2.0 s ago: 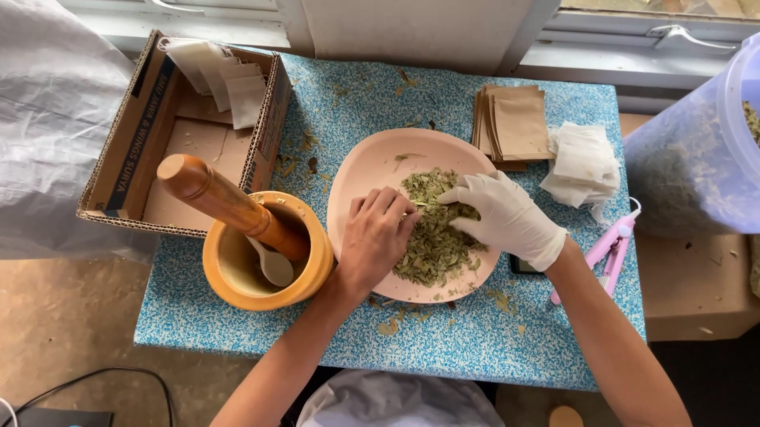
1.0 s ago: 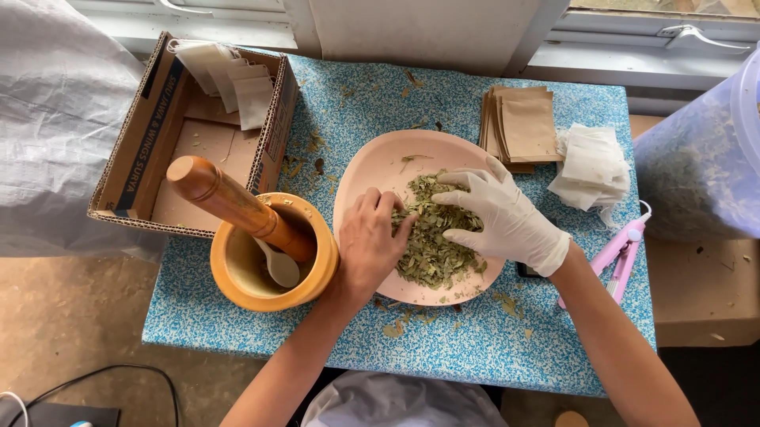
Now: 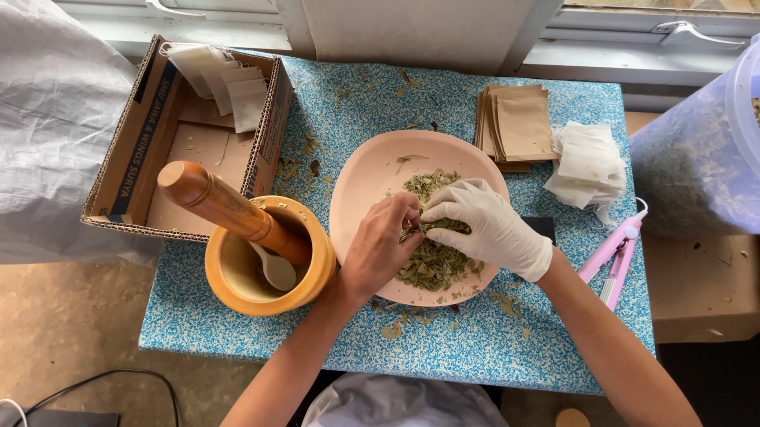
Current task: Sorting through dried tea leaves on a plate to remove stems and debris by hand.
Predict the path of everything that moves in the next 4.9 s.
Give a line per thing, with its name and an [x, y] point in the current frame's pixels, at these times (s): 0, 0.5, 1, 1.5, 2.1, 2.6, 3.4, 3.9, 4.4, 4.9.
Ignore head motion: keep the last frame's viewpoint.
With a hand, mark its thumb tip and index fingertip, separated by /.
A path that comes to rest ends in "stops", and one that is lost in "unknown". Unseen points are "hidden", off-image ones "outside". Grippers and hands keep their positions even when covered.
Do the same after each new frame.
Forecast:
left hand: [419, 235]/[421, 213] [441, 233]/[427, 216] [426, 220]/[420, 221] [429, 222]/[426, 218] [426, 219]/[422, 218] [430, 222]/[434, 217] [427, 220]/[428, 219] [414, 196]/[412, 201] [405, 168]/[402, 171] [432, 240]/[424, 220]
right hand: [427, 232]/[427, 223] [433, 221]/[430, 217] [439, 211]/[440, 209] [436, 214]/[437, 216] [439, 209]/[440, 209] [436, 215]/[432, 218] [443, 206]/[428, 217] [444, 201]/[431, 208] [429, 234]/[435, 205] [438, 222]/[430, 209]

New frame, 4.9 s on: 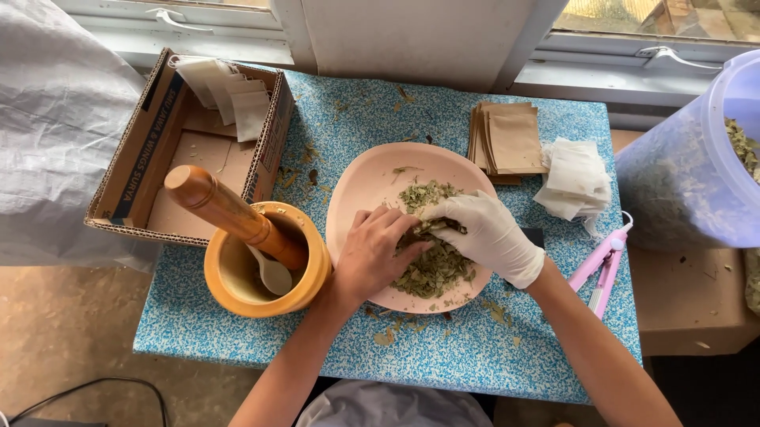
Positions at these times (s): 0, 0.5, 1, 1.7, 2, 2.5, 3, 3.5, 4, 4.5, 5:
left hand: [425, 247]/[417, 228] [410, 223]/[410, 223] [421, 246]/[418, 224] [397, 209]/[409, 200] [401, 212]/[410, 206] [403, 231]/[413, 218] [407, 224]/[409, 223] [414, 222]/[409, 223] [407, 221]/[406, 226] [410, 221]/[408, 227] [402, 216]/[402, 219]
right hand: [431, 230]/[423, 216] [412, 260]/[416, 220] [429, 232]/[431, 226] [402, 266]/[404, 243] [411, 246]/[423, 239] [426, 227]/[423, 222] [427, 226]/[424, 220] [429, 226]/[425, 221] [424, 225]/[420, 215] [420, 225]/[418, 220] [424, 224]/[429, 222]

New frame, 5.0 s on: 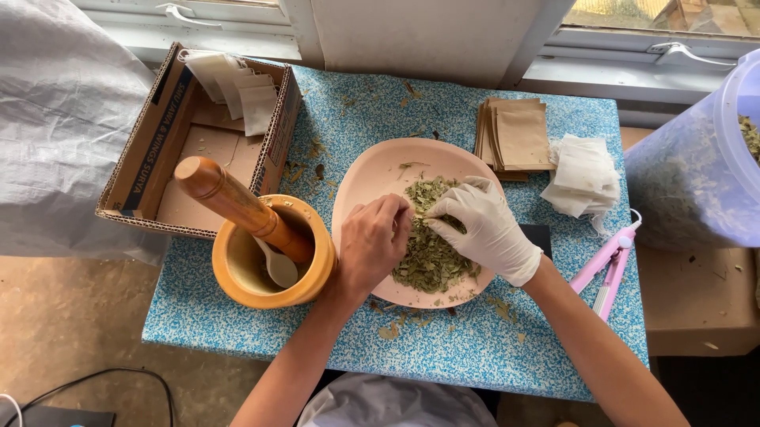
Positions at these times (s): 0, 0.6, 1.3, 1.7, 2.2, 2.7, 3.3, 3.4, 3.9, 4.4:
left hand: [408, 211]/[408, 215] [404, 164]/[402, 169] [397, 223]/[413, 208] [407, 230]/[422, 210] [419, 236]/[423, 222] [432, 246]/[452, 227] [434, 247]/[432, 236] [438, 249]/[430, 236] [439, 234]/[435, 234] [419, 206]/[418, 207]
right hand: [430, 220]/[435, 218] [426, 224]/[435, 221] [422, 229]/[421, 225] [433, 237]/[438, 201] [434, 249]/[430, 210] [443, 255]/[468, 243] [455, 226]/[455, 228] [456, 228]/[454, 229] [453, 227]/[452, 228] [449, 227]/[448, 224]

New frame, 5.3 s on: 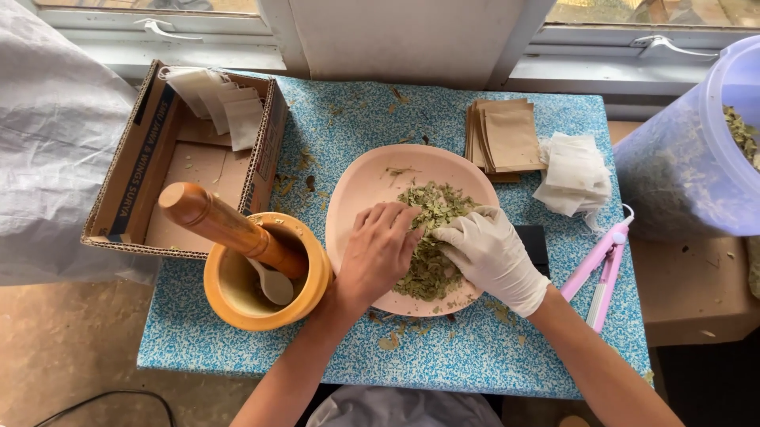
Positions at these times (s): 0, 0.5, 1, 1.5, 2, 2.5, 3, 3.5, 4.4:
left hand: [418, 233]/[418, 216] [420, 244]/[422, 239] [420, 249]/[422, 232] [418, 239]/[420, 236] [431, 245]/[427, 234] [407, 213]/[407, 217] [393, 179]/[389, 171] [416, 250]/[419, 234] [404, 222]/[404, 213]
right hand: [442, 242]/[434, 230] [433, 245]/[433, 222] [444, 233]/[438, 231] [433, 247]/[436, 240] [441, 235]/[441, 234] [442, 230]/[449, 230] [438, 236]/[441, 234] [445, 249]/[435, 230] [415, 264]/[414, 243]

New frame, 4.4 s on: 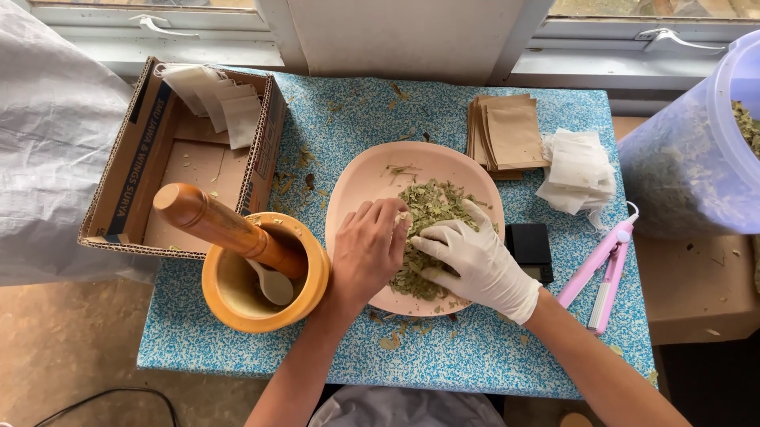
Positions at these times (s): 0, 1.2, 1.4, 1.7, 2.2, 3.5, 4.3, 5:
left hand: [405, 221]/[405, 213] [415, 249]/[415, 241] [427, 245]/[420, 233] [419, 248]/[418, 240] [420, 246]/[412, 238] [435, 244]/[433, 243] [394, 163]/[400, 172] [414, 252]/[425, 224]
right hand: [416, 263]/[415, 242] [453, 250]/[434, 228] [459, 240]/[433, 219] [451, 244]/[431, 214] [455, 237]/[442, 228] [442, 234]/[445, 229] [453, 228]/[455, 225] [451, 246]/[442, 229]

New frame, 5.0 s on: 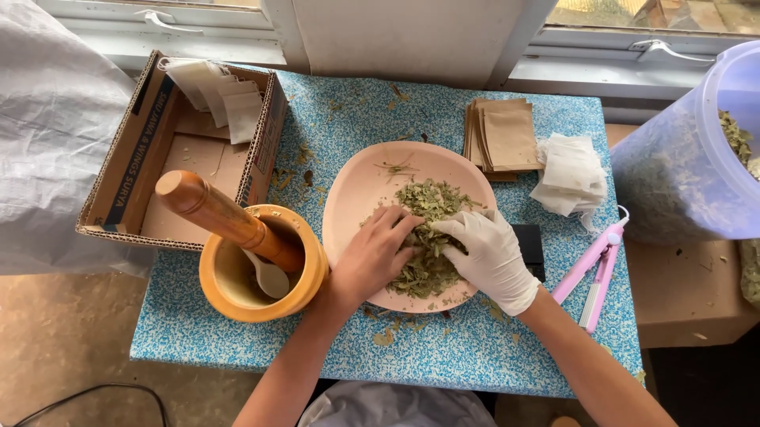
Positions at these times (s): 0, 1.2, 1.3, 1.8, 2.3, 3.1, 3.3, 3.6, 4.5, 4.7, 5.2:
left hand: [409, 249]/[420, 222] [425, 240]/[418, 232] [425, 241]/[417, 234] [419, 237]/[415, 238] [409, 187]/[407, 190] [408, 254]/[413, 224] [401, 242]/[411, 226] [412, 263]/[416, 217] [419, 265]/[417, 222] [416, 244]/[420, 222] [409, 241]/[418, 232]
right hand: [446, 244]/[437, 227] [420, 246]/[425, 245] [430, 240]/[426, 235] [435, 235]/[431, 232] [434, 234]/[432, 230] [438, 236]/[431, 217] [438, 230]/[436, 206] [422, 254]/[418, 236] [439, 235]/[440, 230] [437, 232]/[436, 232] [429, 234]/[427, 200]

